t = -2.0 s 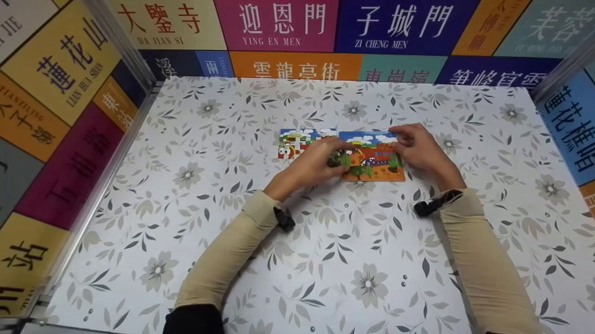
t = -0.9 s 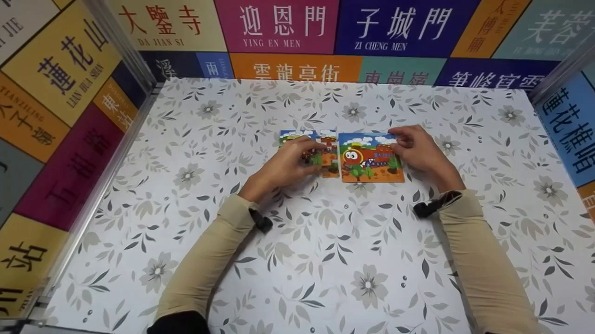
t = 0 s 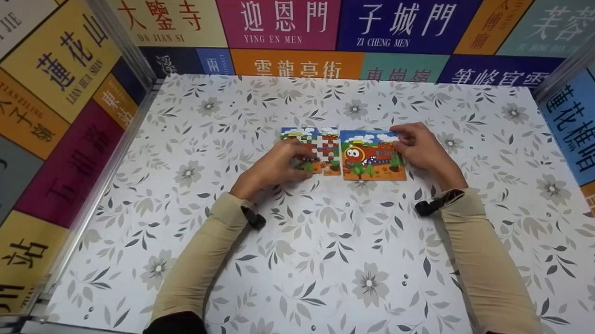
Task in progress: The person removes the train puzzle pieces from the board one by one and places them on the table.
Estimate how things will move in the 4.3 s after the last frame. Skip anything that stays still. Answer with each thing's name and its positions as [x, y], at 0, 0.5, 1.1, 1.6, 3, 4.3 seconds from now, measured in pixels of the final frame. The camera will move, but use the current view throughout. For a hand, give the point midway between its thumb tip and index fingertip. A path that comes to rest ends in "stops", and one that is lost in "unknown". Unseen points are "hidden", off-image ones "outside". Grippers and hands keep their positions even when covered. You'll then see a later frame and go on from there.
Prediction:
left hand: [320, 163] [317, 170] [315, 168] [323, 163] [366, 164] [368, 163]

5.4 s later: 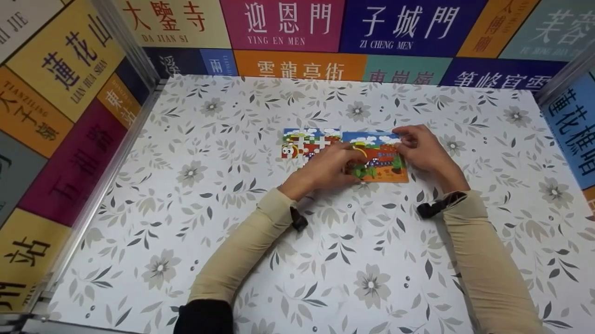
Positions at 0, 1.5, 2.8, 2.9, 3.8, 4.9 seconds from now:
orange and green puzzle corner piece: [358, 171] [327, 154] [294, 162] [291, 163] [282, 167] [289, 171]
left hand: [369, 168] [338, 148] [304, 157] [302, 159] [296, 168] [299, 169]

